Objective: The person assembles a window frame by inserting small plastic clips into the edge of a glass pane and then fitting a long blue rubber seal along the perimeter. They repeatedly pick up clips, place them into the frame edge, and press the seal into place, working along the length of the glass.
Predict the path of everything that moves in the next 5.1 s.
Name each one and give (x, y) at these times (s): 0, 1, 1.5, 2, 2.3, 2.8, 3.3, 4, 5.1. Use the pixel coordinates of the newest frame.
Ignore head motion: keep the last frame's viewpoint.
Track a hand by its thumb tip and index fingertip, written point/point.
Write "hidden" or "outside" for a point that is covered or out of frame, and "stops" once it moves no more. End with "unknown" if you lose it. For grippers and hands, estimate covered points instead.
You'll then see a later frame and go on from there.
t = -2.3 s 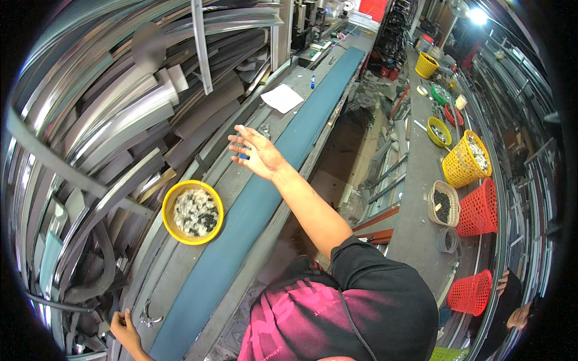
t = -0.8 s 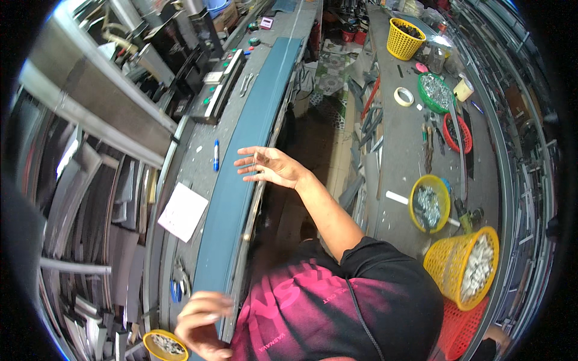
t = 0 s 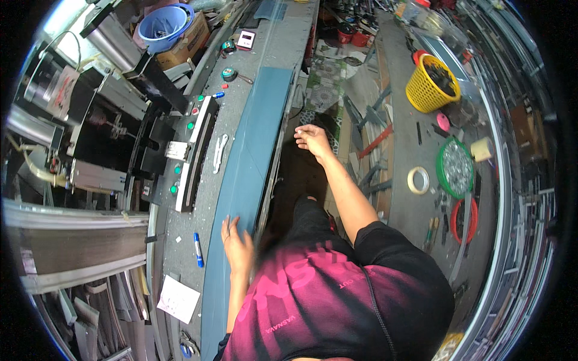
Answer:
bundle of thin pale cords: (294, 137) (253, 235) stops
left hand: (242, 232)/(235, 218) (294, 104)/(290, 100) (295, 98)/(291, 103) (296, 100)/(295, 105) (295, 97)/(296, 104) (273, 192)/(271, 199) (269, 238)/(265, 239) (261, 231)/(258, 234) (255, 228)/(255, 233)
right hand: (298, 130)/(295, 130) (295, 88)/(290, 85) (295, 90)/(290, 85) (295, 90)/(290, 82) (295, 90)/(292, 81) (302, 86)/(298, 80) (310, 188)/(306, 185) (265, 221)/(262, 215) (261, 220)/(258, 216)

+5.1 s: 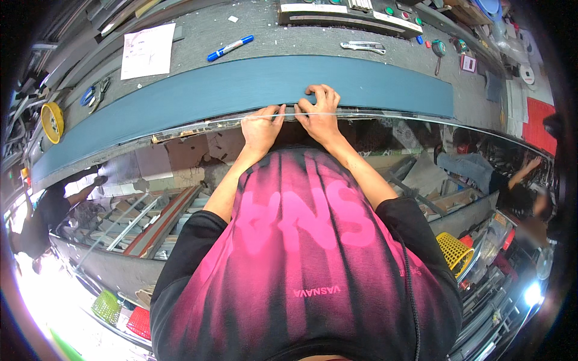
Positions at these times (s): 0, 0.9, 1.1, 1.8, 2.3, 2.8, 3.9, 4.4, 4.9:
bundle of thin pale cords: (291, 114) (291, 114) (291, 114) (222, 122) (134, 91) (112, 115) stops
left hand: (285, 108)/(278, 109) (281, 105)/(275, 104) (281, 105)/(273, 105) (206, 124)/(197, 124) (146, 137)/(140, 133) (128, 148)/(125, 146) (128, 142)/(126, 140) stops
right hand: (296, 111)/(301, 107) (297, 105)/(301, 102) (297, 106)/(303, 103) (262, 114)/(259, 95) (128, 100)/(143, 85) (145, 149)/(143, 139) (137, 139)/(138, 138) stops

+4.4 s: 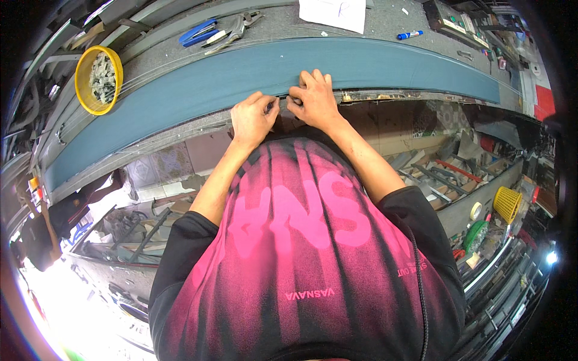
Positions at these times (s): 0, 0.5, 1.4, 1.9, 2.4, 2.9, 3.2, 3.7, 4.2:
left hand: (277, 102)/(273, 101) (277, 101)/(273, 99) (268, 106)/(264, 105) (272, 104)/(270, 99) (278, 102)/(267, 101) (278, 99)/(267, 103) (279, 100)/(269, 104) (266, 108)/(259, 106) (165, 144)/(155, 148)
right hand: (291, 102)/(295, 98) (290, 99)/(298, 99) (294, 101)/(300, 99) (292, 97)/(298, 94) (283, 100)/(296, 93) (282, 95)/(299, 93) (284, 96)/(299, 94) (298, 100)/(304, 96) (316, 95)/(316, 90)

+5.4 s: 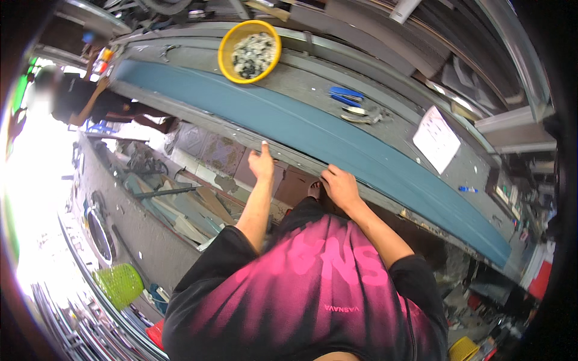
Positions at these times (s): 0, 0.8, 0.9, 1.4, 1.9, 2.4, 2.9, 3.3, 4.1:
single thin pale cord: (294, 161) (333, 186) (338, 189) (365, 208) (429, 259) (419, 256) (381, 211) (354, 186) (359, 192)
left hand: (264, 141)/(261, 150) (282, 185)/(291, 191) (298, 192)/(301, 191) (338, 211)/(340, 202) (404, 240)/(401, 237) (415, 245)/(412, 241) (425, 242)/(426, 235) (430, 248)/(432, 240) (351, 180)/(389, 147)
right hand: (320, 182)/(325, 177) (234, 160)/(236, 143) (248, 168)/(251, 151) (383, 221)/(378, 222) (462, 282)/(462, 282) (463, 314)/(471, 308) (381, 213)/(379, 201) (351, 185)/(349, 184) (359, 192)/(362, 194)

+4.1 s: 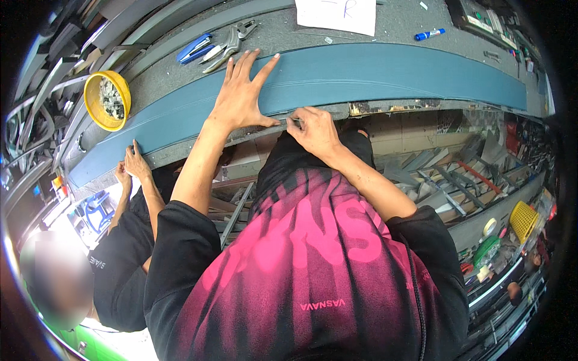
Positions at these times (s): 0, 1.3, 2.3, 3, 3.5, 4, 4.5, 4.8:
single thin pale cord: (289, 121) (285, 111) (282, 110) (398, 117) (423, 134) (429, 131) (447, 130) (452, 123)
left hand: (271, 116)/(277, 55) (272, 111)/(270, 77) (267, 110)/(255, 84) (279, 111)/(287, 59) (425, 100)/(426, 89) (425, 90)/(422, 87) outside unknown
right hand: (289, 122)/(295, 120) (287, 114)/(295, 115) (285, 116)/(293, 114) (434, 126)/(437, 126) (447, 142)/(449, 142) (462, 142)/(466, 145) (466, 137)/(469, 137) (484, 133)/(489, 138)

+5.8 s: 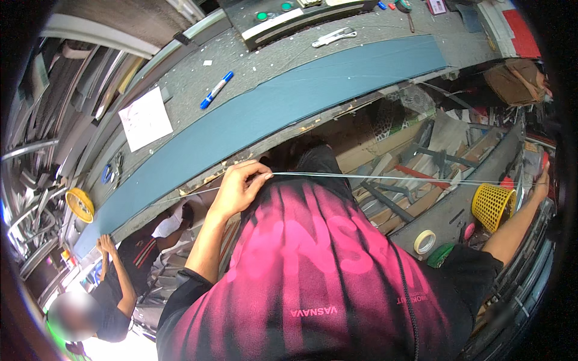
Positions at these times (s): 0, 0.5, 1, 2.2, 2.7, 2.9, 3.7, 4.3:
single thin pale cord: (348, 176) (368, 137) (319, 133) (298, 127) (298, 123) (298, 123) (299, 123) (304, 121)
left hand: (268, 176)/(267, 174) (298, 150)/(294, 149) (321, 137)/(317, 134) (287, 132)/(270, 88) (285, 127)/(270, 86) (283, 127)/(270, 91) (282, 126)/(265, 107) (280, 129)/(267, 101)
right hand: (543, 157)/(540, 159) (488, 122)/(492, 113) (324, 136)/(314, 126) (299, 129)/(306, 127) (296, 124)/(301, 122) (296, 125)/(302, 123) (297, 125)/(304, 122) (304, 122)/(310, 120)

